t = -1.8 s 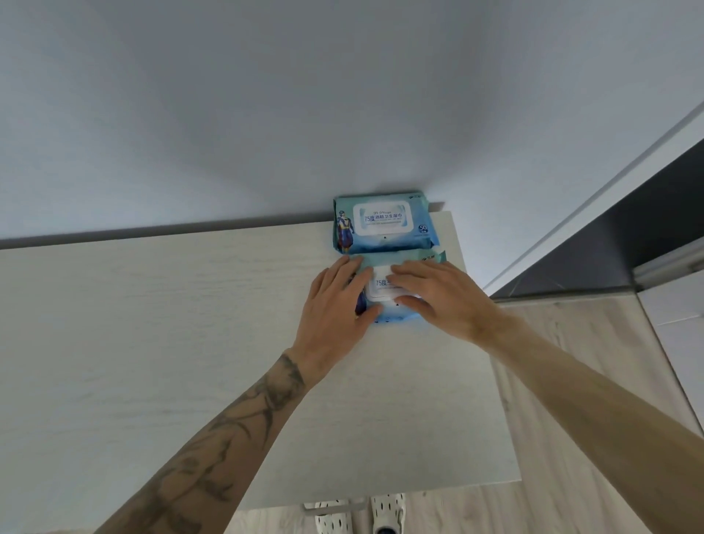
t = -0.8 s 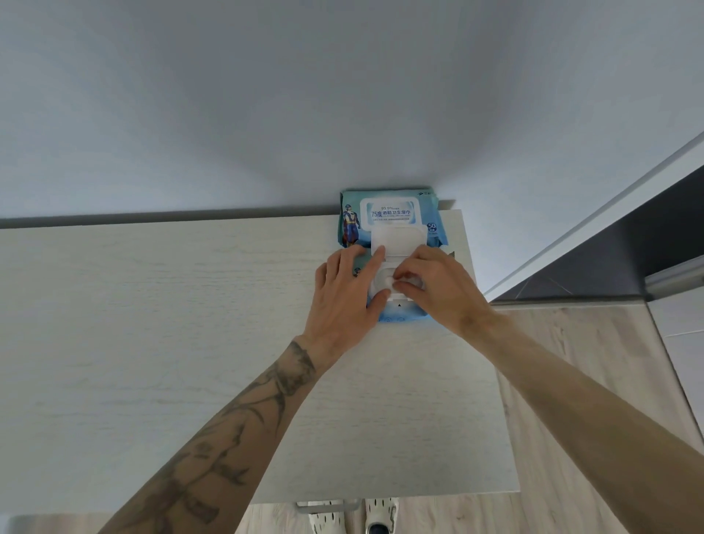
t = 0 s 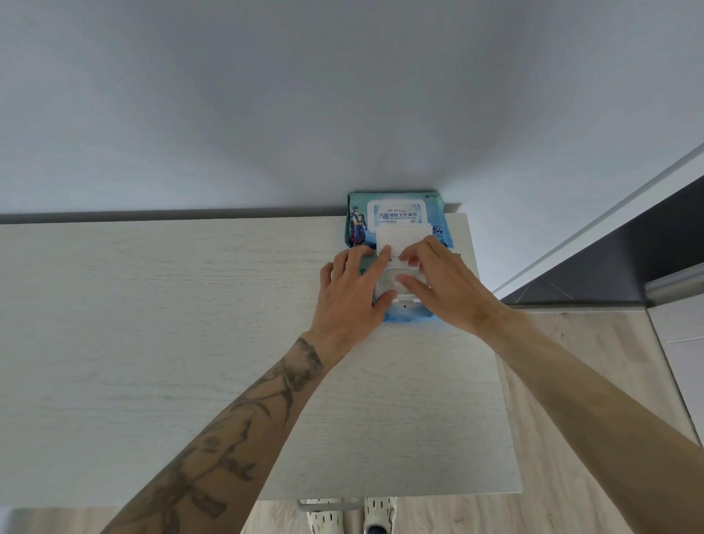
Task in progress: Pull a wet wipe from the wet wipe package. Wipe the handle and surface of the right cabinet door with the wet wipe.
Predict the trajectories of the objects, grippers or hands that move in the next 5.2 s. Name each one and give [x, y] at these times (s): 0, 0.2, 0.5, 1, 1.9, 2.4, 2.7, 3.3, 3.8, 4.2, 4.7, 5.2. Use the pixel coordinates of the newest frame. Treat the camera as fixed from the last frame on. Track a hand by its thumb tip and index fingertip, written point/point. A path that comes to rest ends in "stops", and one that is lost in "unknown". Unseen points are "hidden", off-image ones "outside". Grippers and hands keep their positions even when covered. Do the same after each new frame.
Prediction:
white wet wipe: hidden [403, 278] [408, 241] [431, 249] [408, 323] outside outside [342, 521] [347, 509] [352, 508] [358, 528] [350, 504]
left hand: [394, 290]/[381, 246] [392, 291]/[382, 246] [393, 292]/[382, 251] [402, 284]/[392, 277] [337, 359]/[339, 337] outside/[231, 517] outside/[229, 499] [269, 481]/[234, 464] [266, 479]/[227, 465] [269, 474]/[229, 471] stops
right hand: [399, 276]/[405, 264] [402, 281]/[407, 275] [418, 241]/[422, 240] [442, 246]/[444, 244] [413, 317]/[418, 312] outside outside [358, 518]/[356, 519] [354, 510]/[356, 505] [367, 511]/[362, 510] outside/[373, 531] [355, 502]/[357, 498]

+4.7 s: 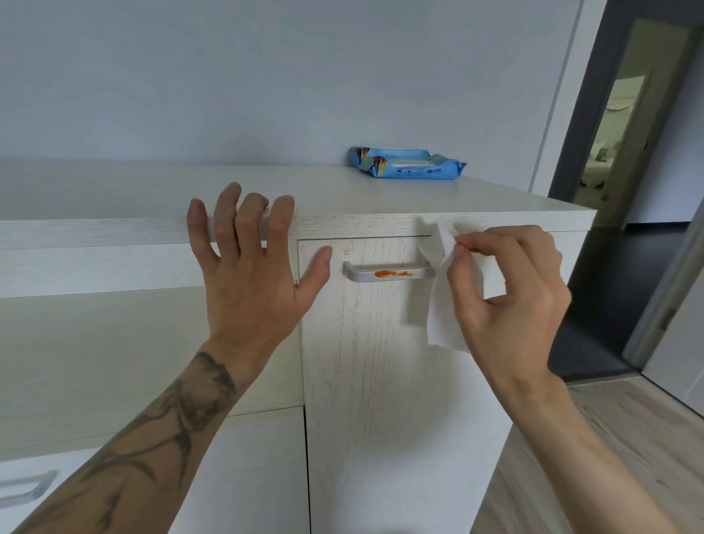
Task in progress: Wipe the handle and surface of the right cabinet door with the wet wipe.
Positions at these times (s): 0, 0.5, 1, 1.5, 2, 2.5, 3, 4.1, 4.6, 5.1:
white wet wipe: [444, 292] [421, 303] [419, 306] [394, 301] [394, 313] [405, 297] [383, 310] [437, 305] [351, 319] [345, 317]
right hand: [464, 249]/[464, 247] [428, 272]/[428, 266] [415, 273]/[412, 263] [393, 273]/[392, 263] [390, 272]/[388, 261] [417, 265]/[415, 259] [389, 273]/[388, 262] [457, 268]/[459, 255] [353, 274]/[351, 263] [359, 267]/[362, 268]

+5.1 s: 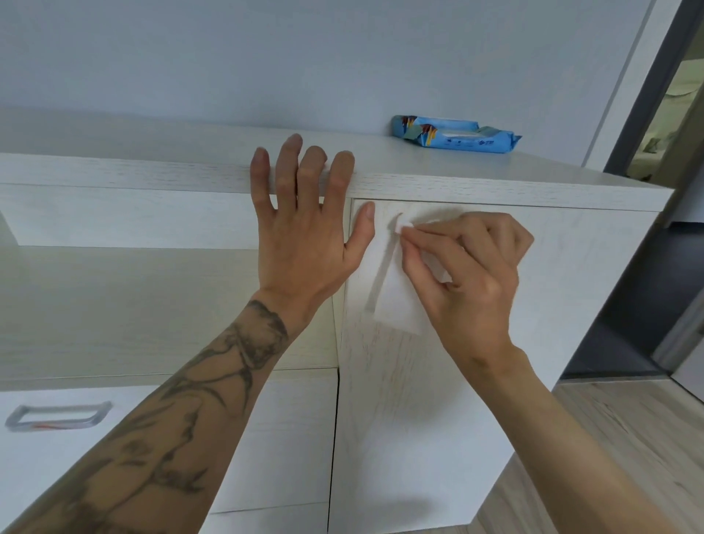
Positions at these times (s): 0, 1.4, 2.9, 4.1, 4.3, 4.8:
white wet wipe: [396, 281] [413, 280] [479, 272] [402, 259] [396, 270] [435, 270]
right hand: [415, 231]/[417, 232] [418, 237]/[414, 230] [498, 247]/[496, 231] [399, 232]/[399, 227] [406, 233]/[408, 233] [459, 250]/[456, 238]

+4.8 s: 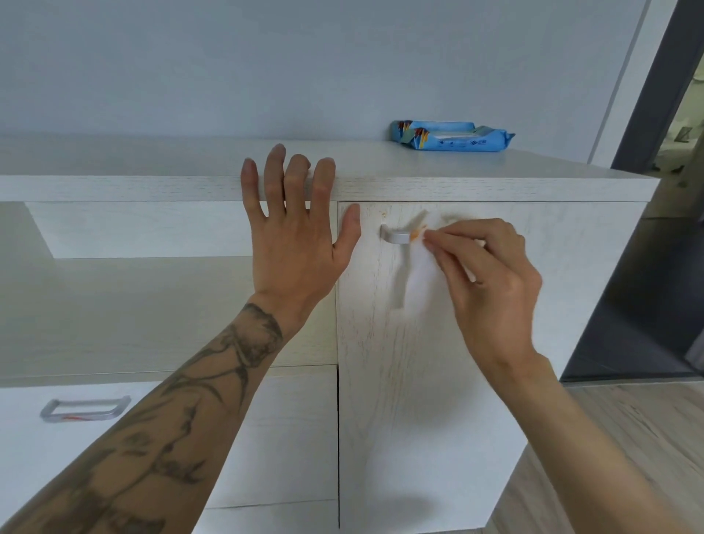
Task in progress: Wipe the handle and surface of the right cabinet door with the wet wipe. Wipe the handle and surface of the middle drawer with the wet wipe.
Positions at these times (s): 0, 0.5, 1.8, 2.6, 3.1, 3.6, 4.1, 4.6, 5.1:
white wet wipe: [419, 266] [430, 307] [88, 437] [93, 434] [74, 432] [55, 439] [34, 438] stops
left hand: [345, 199]/[315, 163] [330, 237]/[308, 175] [11, 389]/[26, 353] [16, 388]/[23, 354] [20, 386]/[25, 354] stops
right hand: [441, 246]/[438, 235] [459, 275]/[455, 272] [111, 411]/[106, 407] [101, 415]/[103, 409] [92, 407]/[83, 406] [64, 416]/[68, 409] [44, 409]/[48, 412] stops

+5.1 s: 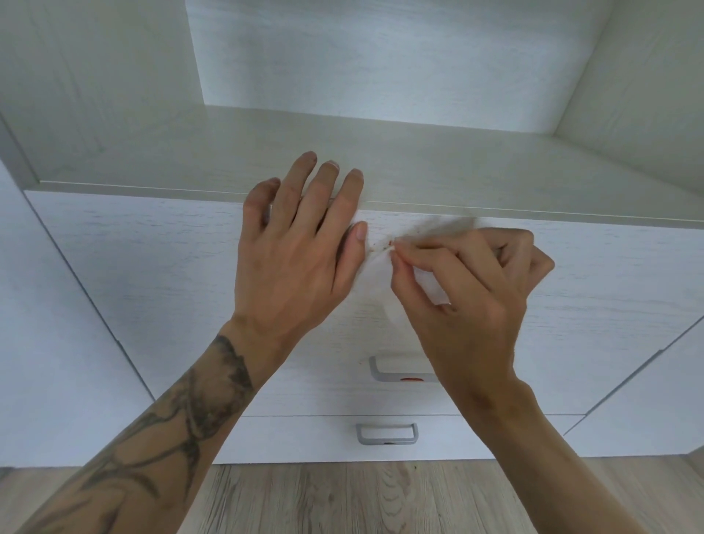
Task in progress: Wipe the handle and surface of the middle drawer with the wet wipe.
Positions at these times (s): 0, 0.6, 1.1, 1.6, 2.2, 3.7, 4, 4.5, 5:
white wet wipe: [385, 283] [385, 277] [451, 278] [385, 273] [447, 278] [384, 267] [432, 322] [452, 395] [422, 375]
left hand: [347, 215]/[336, 170] [346, 213]/[336, 170] [345, 213]/[335, 171] [345, 213]/[333, 171] [343, 214]/[333, 173] [330, 228]/[326, 170] [330, 244]/[325, 178] [327, 356]/[326, 310] [335, 352]/[327, 318]
right hand: [411, 241]/[409, 257] [417, 252]/[416, 256] [469, 264]/[470, 260] [407, 241]/[402, 247] [462, 267]/[465, 258] [407, 259]/[398, 256] [455, 314]/[450, 300] [464, 391]/[454, 377] [431, 379]/[430, 367]

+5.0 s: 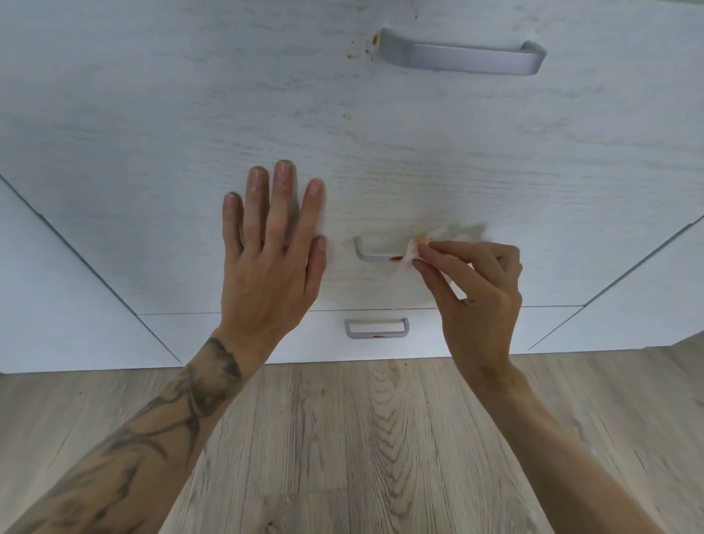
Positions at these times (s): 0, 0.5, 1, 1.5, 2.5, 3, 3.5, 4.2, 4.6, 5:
white wet wipe: [416, 255] [384, 266] [408, 255] [400, 253] [381, 252] [375, 263] [373, 266] [373, 257] [388, 254] [465, 267]
right hand: [425, 260]/[426, 246] [396, 257]/[396, 248] [420, 258]/[417, 244] [398, 258]/[403, 251] [373, 260]/[379, 249] [359, 236]/[362, 247] [366, 235]/[365, 252] [356, 242]/[359, 245] [374, 255]/[374, 257] [483, 258]/[481, 251]

